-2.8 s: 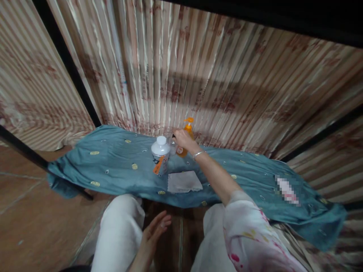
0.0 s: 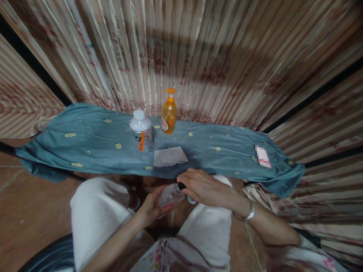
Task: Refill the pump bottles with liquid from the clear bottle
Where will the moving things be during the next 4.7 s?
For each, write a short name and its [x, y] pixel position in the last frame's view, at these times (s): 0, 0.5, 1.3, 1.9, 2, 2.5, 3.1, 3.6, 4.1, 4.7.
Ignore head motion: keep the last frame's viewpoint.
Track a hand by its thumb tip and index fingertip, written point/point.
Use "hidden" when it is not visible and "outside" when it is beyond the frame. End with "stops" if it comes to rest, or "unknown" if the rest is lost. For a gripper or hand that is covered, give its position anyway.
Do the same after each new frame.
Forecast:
small clear bottle with pink label: [170, 196] [163, 183] [156, 151] [169, 141] [169, 142] stops
small black bottle cap: [181, 186] [173, 149] [164, 137] stops
white screw cap: [139, 115] [139, 115] [139, 115] [139, 115] [139, 115] [139, 115] [138, 115] [138, 116] [137, 115] [147, 134]
left hand: [174, 206]/[172, 190] [168, 189]/[164, 175] [164, 156]/[156, 144] [174, 148]/[165, 133] [173, 149]/[162, 132] [156, 154]/[148, 142] [148, 132]/[136, 119] [149, 133]/[135, 120] [149, 133]/[135, 120] [142, 137]/[122, 122]
right hand: [182, 192]/[181, 188] [168, 147]/[169, 147] [163, 140]/[166, 135] [179, 146]/[176, 140] [179, 146]/[176, 140] [176, 129]/[176, 121] [132, 118]/[140, 113] [143, 118]/[137, 117] [137, 119]/[138, 115] [145, 140]/[145, 131]

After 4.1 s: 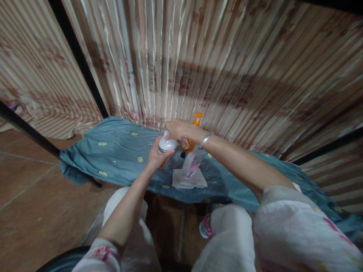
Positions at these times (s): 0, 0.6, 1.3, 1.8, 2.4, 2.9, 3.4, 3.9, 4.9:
small clear bottle with pink label: [191, 165] [191, 165] [191, 165] [191, 165] [191, 165] [192, 161] [195, 164] [196, 166] [199, 167]
large clear bottle with orange label: [166, 151] [167, 152] [166, 153] [167, 150] [172, 180] [213, 187] [219, 175] [221, 176] [225, 174]
white screw cap: [167, 134] [178, 155] [145, 164] [150, 165] stops
left hand: [173, 150]/[162, 136] [169, 155]/[152, 138] [150, 167]/[147, 160] [151, 168]/[150, 161] [155, 166]/[143, 153] [195, 173]/[184, 152] [196, 172]/[192, 159] [196, 172]/[192, 159] [197, 172]/[195, 160]
right hand: [166, 137]/[167, 133] [176, 161]/[175, 151] [157, 173]/[176, 157] [157, 155]/[172, 147] [160, 192]/[172, 174] [203, 194]/[209, 185] [213, 183]/[221, 173] [217, 184]/[224, 173] [223, 185]/[231, 171]

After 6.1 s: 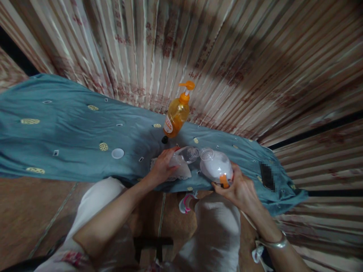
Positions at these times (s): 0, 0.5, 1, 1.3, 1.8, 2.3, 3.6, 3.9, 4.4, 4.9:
right hand: [215, 181]/[225, 164] [217, 181]/[226, 165] [220, 180]/[227, 163] [220, 179]/[228, 163] [222, 180]/[230, 163] [224, 181]/[231, 163] stops

